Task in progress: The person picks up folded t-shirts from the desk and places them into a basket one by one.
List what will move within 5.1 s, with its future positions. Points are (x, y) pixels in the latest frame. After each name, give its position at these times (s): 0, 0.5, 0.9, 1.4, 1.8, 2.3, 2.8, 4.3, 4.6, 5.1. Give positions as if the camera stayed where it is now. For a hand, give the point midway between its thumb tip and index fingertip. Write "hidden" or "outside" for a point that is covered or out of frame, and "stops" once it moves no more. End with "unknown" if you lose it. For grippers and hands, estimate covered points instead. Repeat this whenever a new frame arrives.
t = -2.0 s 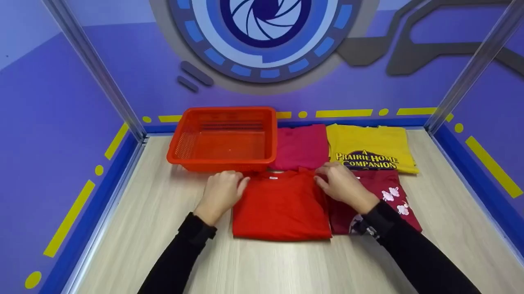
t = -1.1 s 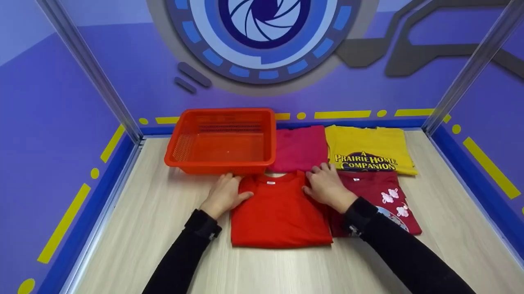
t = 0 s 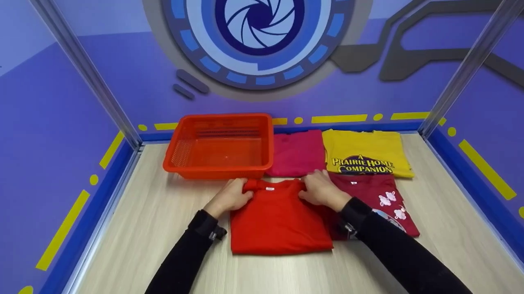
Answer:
plain bright red t-shirt: (280, 217) (280, 216) (280, 214) (276, 206) (270, 184) (263, 180) (240, 156) (218, 144) (222, 149) (224, 149)
left hand: (255, 192) (263, 201) (264, 197) (260, 187) (251, 176) (243, 167) (220, 142) (198, 123) (204, 132) (208, 139)
right hand: (305, 196) (305, 191) (306, 188) (308, 180) (307, 167) (304, 164) (287, 141) (251, 124) (253, 136) (252, 142)

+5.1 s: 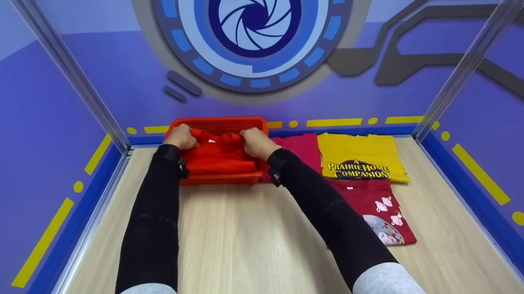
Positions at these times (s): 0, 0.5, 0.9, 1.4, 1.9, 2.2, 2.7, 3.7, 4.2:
maroon t-shirt with floral print: (370, 208) (370, 208) (370, 208) (370, 208) (370, 208) (370, 208) (370, 208) (357, 211) (339, 212)
left hand: (200, 143) (201, 144) (202, 141) (207, 149) (214, 156) (237, 151) (286, 179) (332, 217) (313, 215)
right hand: (246, 147) (246, 146) (248, 144) (248, 150) (246, 161) (243, 155) (299, 181) (372, 200) (355, 201)

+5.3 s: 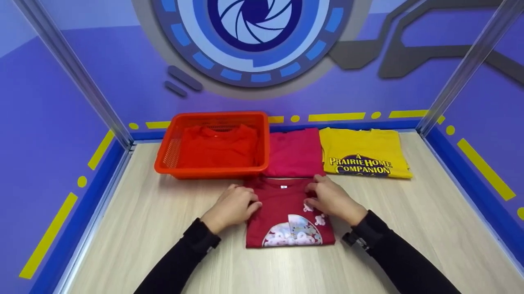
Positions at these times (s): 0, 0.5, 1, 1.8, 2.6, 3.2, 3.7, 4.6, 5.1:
maroon t-shirt with floral print: (288, 212) (287, 212) (287, 212) (286, 214) (288, 216) (292, 208) (285, 186) (237, 174) (206, 160)
left hand: (263, 208) (261, 203) (257, 187) (259, 192) (260, 197) (263, 187) (255, 174) (205, 159) (175, 138)
right hand: (309, 201) (309, 197) (319, 185) (315, 188) (315, 188) (320, 177) (322, 164) (278, 156) (250, 140)

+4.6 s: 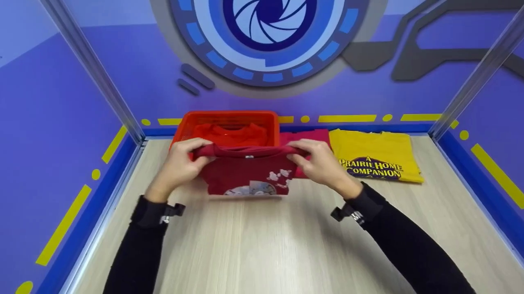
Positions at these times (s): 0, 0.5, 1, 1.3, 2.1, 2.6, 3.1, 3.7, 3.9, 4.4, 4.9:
maroon t-shirt with floral print: (249, 171) (220, 156) (221, 151) (221, 150) (225, 147) (228, 145) stops
plain pink t-shirt: (302, 136) (302, 136) (302, 136) (302, 136) (302, 136) (302, 136) (302, 136) (302, 136) (302, 136) (305, 150) (304, 154)
left hand: (216, 156) (187, 134) (194, 125) (199, 128) (201, 129) (205, 124) (219, 128) (285, 162) (303, 176) stops
right hand: (288, 156) (261, 138) (259, 129) (258, 131) (261, 133) (265, 131) (267, 131) (300, 157) (308, 163) (317, 162) (315, 171)

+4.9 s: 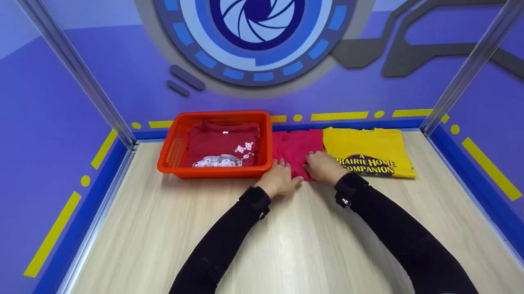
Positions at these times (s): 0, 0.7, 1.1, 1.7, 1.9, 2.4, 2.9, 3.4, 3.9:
plain pink t-shirt: (295, 154) (292, 170) (295, 182) (300, 191) (300, 191) (295, 195) (298, 208) (297, 217) (297, 217)
left hand: (298, 173) (304, 196) (303, 212) (299, 213) (290, 194) (289, 196) (286, 207) (273, 214) (264, 190)
right hand: (309, 169) (309, 187) (310, 197) (312, 200) (315, 186) (307, 192) (311, 202) (318, 206) (322, 181)

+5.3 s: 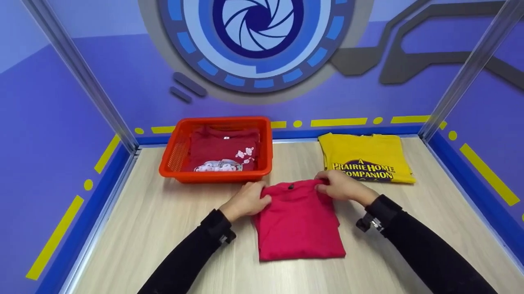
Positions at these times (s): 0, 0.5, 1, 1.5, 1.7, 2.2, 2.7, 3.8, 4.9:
plain pink t-shirt: (298, 220) (297, 219) (290, 202) (273, 181) (263, 180) (236, 184) (215, 163) (216, 153) (221, 148)
left hand: (271, 198) (271, 192) (262, 181) (242, 166) (232, 162) (204, 165) (182, 141) (196, 131) (197, 127)
right hand: (318, 190) (324, 186) (324, 175) (313, 164) (303, 162) (277, 168) (254, 145) (254, 135) (255, 129)

